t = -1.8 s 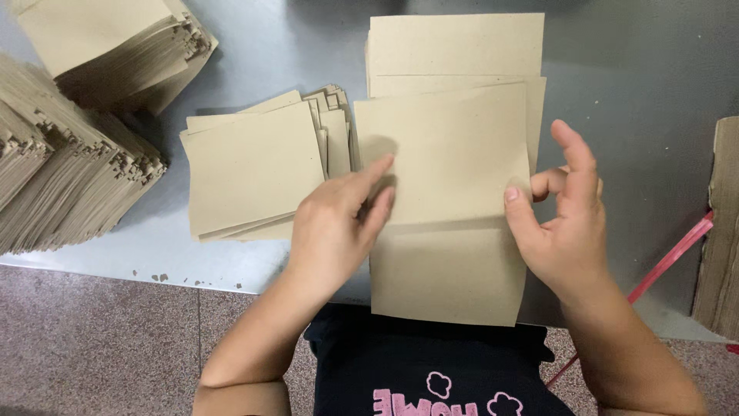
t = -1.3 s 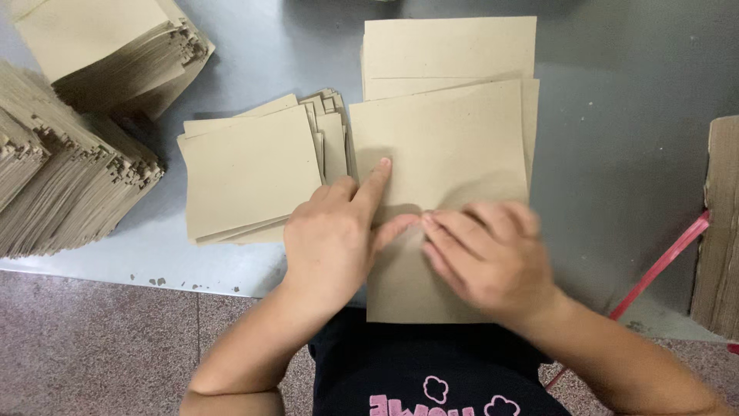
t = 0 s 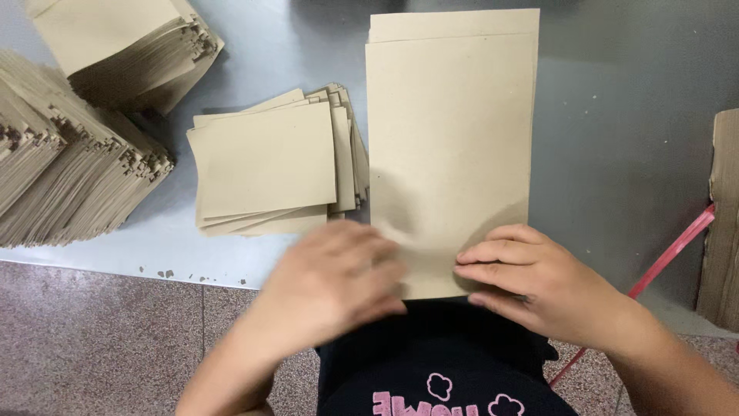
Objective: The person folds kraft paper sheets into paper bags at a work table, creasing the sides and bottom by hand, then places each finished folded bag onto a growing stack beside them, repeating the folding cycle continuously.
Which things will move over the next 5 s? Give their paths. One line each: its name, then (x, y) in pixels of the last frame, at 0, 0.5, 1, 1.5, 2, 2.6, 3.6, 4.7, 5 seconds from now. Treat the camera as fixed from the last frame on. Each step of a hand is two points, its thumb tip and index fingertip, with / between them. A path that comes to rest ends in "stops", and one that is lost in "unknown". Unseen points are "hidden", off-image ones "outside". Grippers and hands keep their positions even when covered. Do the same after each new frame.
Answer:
kraft paper sheet: (450, 168) (450, 202) (448, 145) (446, 143) (449, 138) (269, 160) stops
kraft paper sheet: hidden hidden (439, 260) (439, 260) (439, 260) (449, 190) (457, 143) (455, 149) (447, 157)
left hand: (391, 302)/(388, 268) (381, 254)/(407, 226) (401, 183)/(401, 151) (410, 205)/(394, 135) (402, 218)/(429, 182) (318, 249)/(315, 223) (402, 288)/(413, 266) (382, 231)/(408, 196) (399, 210)/(400, 181)
right hand: (473, 302)/(458, 274) (525, 324)/(516, 291) (503, 195)/(541, 130) (435, 244)/(435, 216) (473, 294)/(475, 252) (457, 316)/(439, 290) (468, 292)/(457, 262) (482, 317)/(459, 240) (519, 218)/(523, 197)

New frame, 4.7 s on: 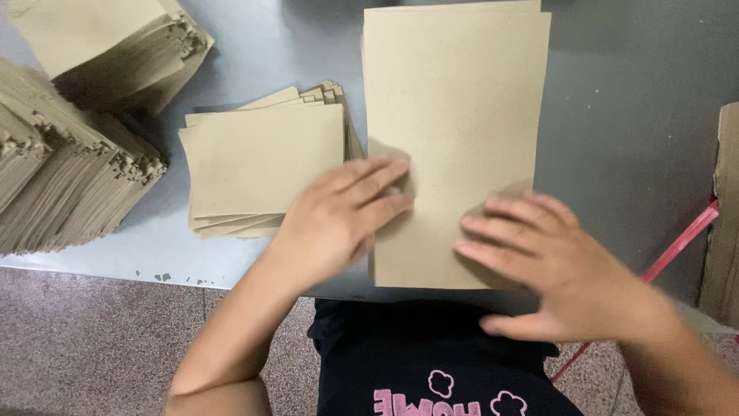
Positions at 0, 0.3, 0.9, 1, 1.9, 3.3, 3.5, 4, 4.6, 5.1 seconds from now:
kraft paper sheet: (454, 148) (445, 155) (437, 128) (439, 127) (435, 126) (256, 165) stops
kraft paper sheet: hidden (454, 250) (454, 250) (454, 250) (454, 250) (443, 176) (442, 176) (443, 169) (443, 170) (448, 192)
left hand: (381, 230)/(406, 194) (397, 209)/(398, 179) (383, 166)/(384, 144) (382, 168)/(388, 147) (407, 194)/(377, 145) (417, 312)/(429, 288) (418, 318)/(412, 295) (404, 302)/(415, 282) (408, 312)/(416, 285) (404, 269)/(411, 223)
right hand: (482, 315)/(459, 238) (519, 214)/(524, 193) (496, 136)/(512, 98) (498, 140)/(512, 101) (419, 235)/(425, 194) (478, 317)/(460, 270) (479, 319)/(458, 272) (481, 316)/(463, 274) (481, 305)/(463, 277) (520, 292)/(517, 234)

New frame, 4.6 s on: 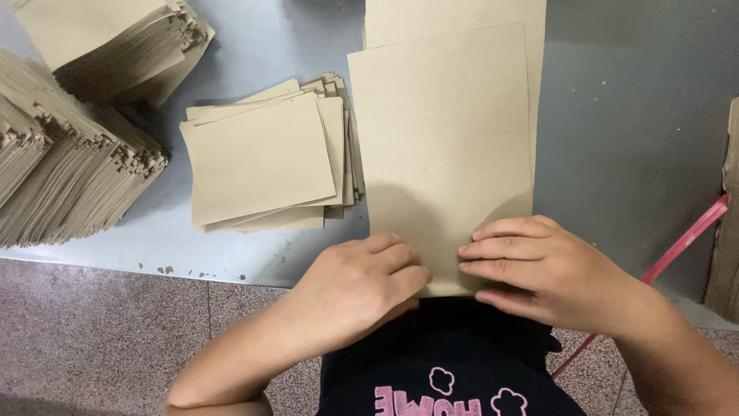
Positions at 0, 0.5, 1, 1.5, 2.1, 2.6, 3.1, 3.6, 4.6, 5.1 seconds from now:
kraft paper sheet: (446, 164) (451, 186) (450, 142) (451, 137) (448, 140) (267, 148) (255, 158) stops
kraft paper sheet: hidden hidden (448, 262) (448, 262) (448, 262) (446, 174) (455, 148) (457, 152) (459, 159) (458, 160)
left hand: (410, 306)/(418, 280) (406, 263)/(413, 218) (406, 173)/(385, 127) (425, 203)/(385, 130) (419, 221)/(442, 167) (270, 214)/(282, 189) (396, 268)/(422, 234) (379, 252)/(408, 234) (399, 272)/(396, 258) (394, 274)/(394, 259)
right hand: (484, 300)/(466, 272) (523, 287)/(520, 229) (519, 184)/(568, 117) (493, 191)/(494, 173) (493, 276)/(503, 233) (467, 302)/(447, 280) (493, 271)/(477, 252) (498, 278)/(484, 260) (483, 310)/(467, 274) (485, 293)/(467, 267)

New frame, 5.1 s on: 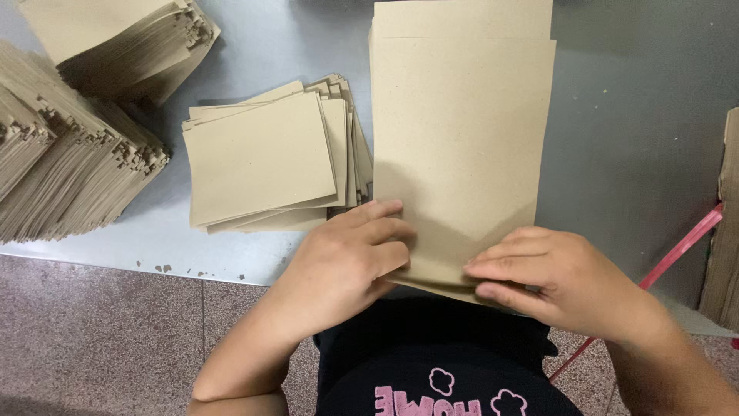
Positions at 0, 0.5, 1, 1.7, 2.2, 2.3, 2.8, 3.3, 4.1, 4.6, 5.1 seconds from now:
kraft paper sheet: (460, 164) (459, 162) (458, 163) (459, 184) (464, 139) (465, 138) (460, 146) (461, 145) (278, 148) (261, 156) (261, 156)
kraft paper sheet: hidden hidden hidden hidden (446, 265) (446, 265) (446, 265) (446, 265) (460, 157) (458, 131) (459, 135)
left hand: (394, 276)/(394, 261) (391, 280)/(394, 258) (391, 277)/(392, 257) (402, 240)/(407, 191) (414, 165)/(403, 125) (412, 168)/(404, 133) (402, 167)/(404, 132) (413, 203)/(391, 142) (258, 197)/(263, 172) (403, 283)/(421, 259) (411, 274)/(427, 248)
right hand: (483, 297)/(466, 271) (466, 309)/(462, 287) (464, 301)/(457, 280) (500, 265)/(509, 201) (515, 188)/(537, 143) (522, 178)/(552, 129) (518, 180)/(541, 125) (456, 247)/(458, 215) (482, 288)/(463, 268) (483, 259)/(469, 234) (469, 275)/(468, 241)

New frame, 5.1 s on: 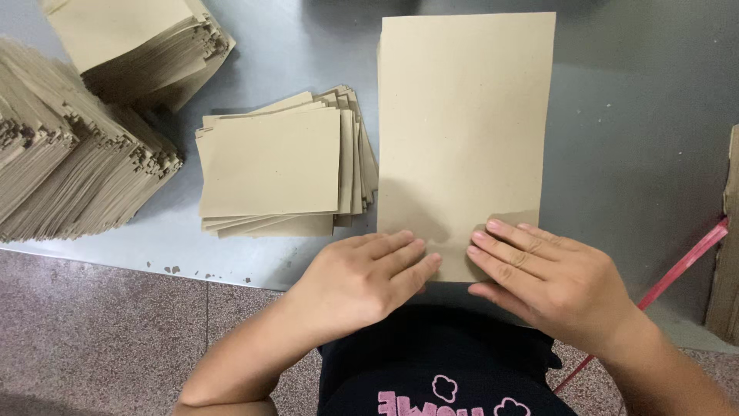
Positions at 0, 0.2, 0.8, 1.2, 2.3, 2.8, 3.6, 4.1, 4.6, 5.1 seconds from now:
kraft paper sheet: (463, 146) (463, 146) (463, 145) (518, 212) (467, 319) (279, 169) (293, 113) (290, 112) hidden hidden
stack of folded kraft paper bags: (284, 164) (284, 164) (284, 164) (284, 164) (284, 164) (292, 166) (296, 116) (295, 112) (457, 152) (480, 152)
left hand: (414, 282)/(431, 256) (410, 281)/(430, 251) (417, 271)/(434, 248) (447, 258)/(439, 190) (413, 328)/(380, 331) (301, 242)/(296, 163) (292, 162)/(313, 122) (286, 158)/(315, 116) (365, 232)/(257, 114) (428, 229)/(291, 90)
right hand: (472, 284)/(471, 250) (474, 287)/(472, 249) (462, 273)/(459, 249) (542, 229)/(584, 177) (499, 263)/(512, 257) (485, 229)/(486, 201) (452, 220)/(447, 201) (451, 221)/(445, 200) (511, 207)/(542, 83) (496, 179)/(562, 112)

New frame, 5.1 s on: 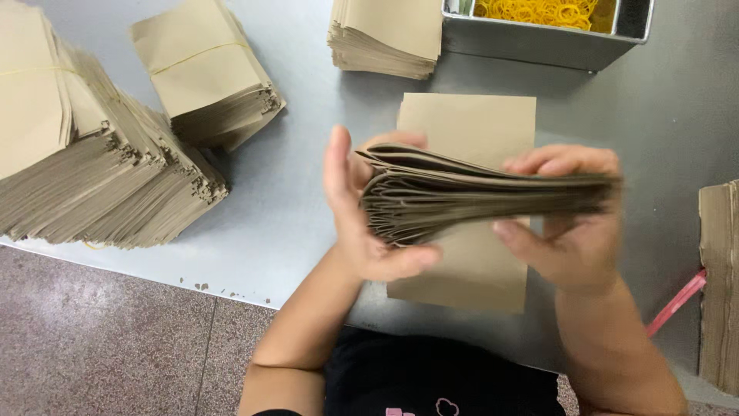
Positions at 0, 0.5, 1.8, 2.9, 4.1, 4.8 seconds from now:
stack of folded kraft paper bags: (479, 194) (478, 224) (483, 248) (509, 228) (512, 257) (377, 65)
left hand: (435, 259)/(332, 137) (446, 295)/(384, 160) (447, 332)/(387, 186) (436, 240)/(434, 202) (455, 276)/(465, 225) (332, 40)/(295, 6)
right hand: (495, 220)/(546, 166) (522, 281)/(590, 173) (416, 360)/(434, 251) (540, 234)/(575, 196) (472, 304)/(515, 225) (458, 224)/(501, 159)

